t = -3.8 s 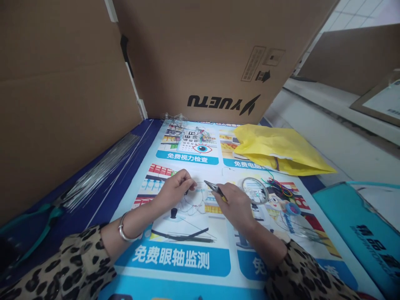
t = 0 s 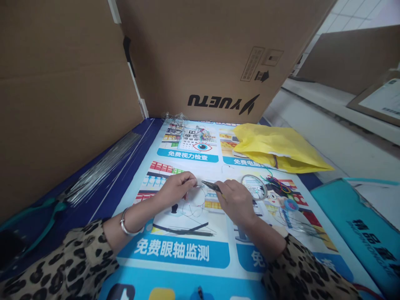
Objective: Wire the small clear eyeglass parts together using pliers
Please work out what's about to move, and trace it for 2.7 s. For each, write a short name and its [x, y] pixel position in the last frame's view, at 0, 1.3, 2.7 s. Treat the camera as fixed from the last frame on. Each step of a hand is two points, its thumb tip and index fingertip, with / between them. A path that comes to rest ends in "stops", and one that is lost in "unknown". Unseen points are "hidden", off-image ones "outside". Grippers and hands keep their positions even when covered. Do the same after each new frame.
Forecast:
left hand: [196, 181]/[196, 187] [198, 189]/[200, 191] [196, 190]/[194, 195]

